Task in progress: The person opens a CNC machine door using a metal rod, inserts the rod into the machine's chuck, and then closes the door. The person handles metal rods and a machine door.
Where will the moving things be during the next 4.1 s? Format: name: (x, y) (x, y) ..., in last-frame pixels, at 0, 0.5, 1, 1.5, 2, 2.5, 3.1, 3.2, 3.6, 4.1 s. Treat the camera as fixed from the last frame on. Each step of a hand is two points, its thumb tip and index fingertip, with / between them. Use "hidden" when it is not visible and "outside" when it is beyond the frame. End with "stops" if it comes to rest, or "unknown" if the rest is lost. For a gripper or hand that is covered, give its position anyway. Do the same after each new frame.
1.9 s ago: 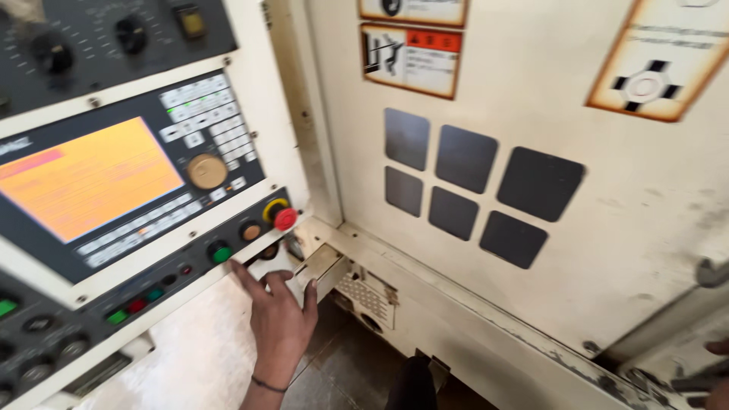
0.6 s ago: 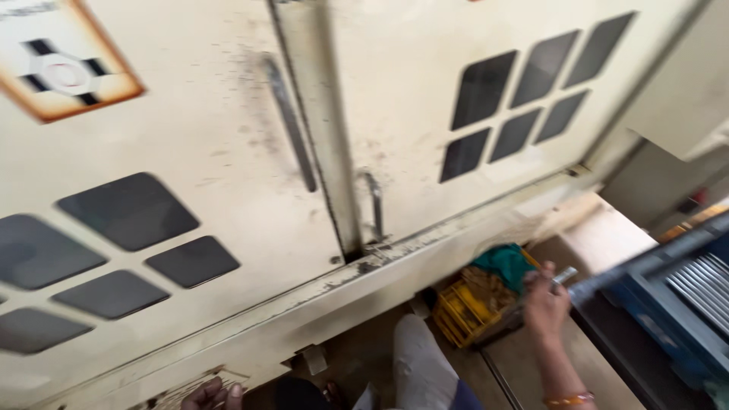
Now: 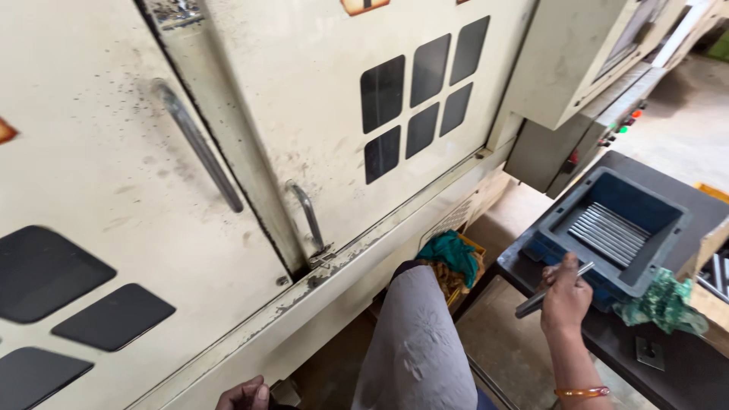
shiny machined steel rods: (554, 289) (559, 258) (541, 255) (549, 263) (576, 245) (597, 232) (588, 240) stops
right hand: (574, 256)/(553, 278) (549, 236)/(545, 252) (526, 237)/(527, 248) (543, 243)/(539, 258) (571, 223)/(563, 239) (582, 231)/(589, 230) (598, 241)/(590, 229) (600, 240)/(591, 229) (598, 232)/(594, 228) (592, 240)/(586, 229)

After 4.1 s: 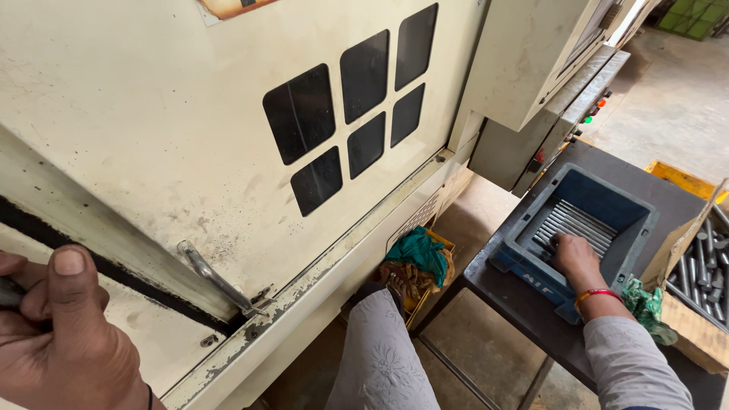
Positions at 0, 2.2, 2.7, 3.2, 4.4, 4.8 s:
pair of dull steel rod blanks: hidden hidden hidden hidden (205, 319) (177, 334)
left hand: (72, 247)/(42, 261) (54, 254)/(5, 270) (45, 254)/(9, 265) (51, 263)/(4, 278) outside (53, 281)/outside

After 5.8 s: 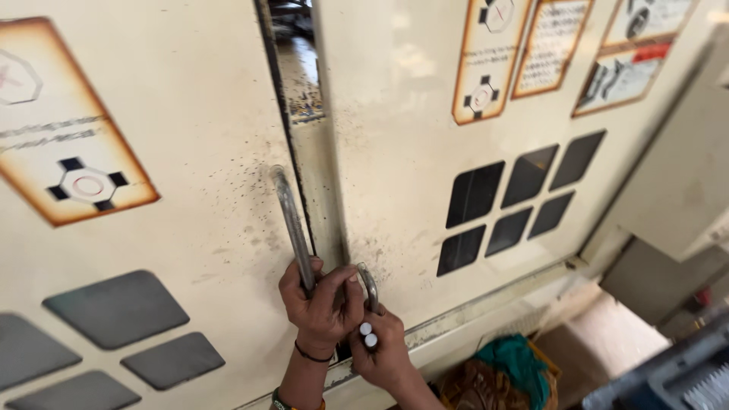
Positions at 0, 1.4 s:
left hand: (349, 274)/(348, 266) (333, 269)/(338, 265)
right hand: (355, 327)/(350, 321) (346, 333)/(356, 344)

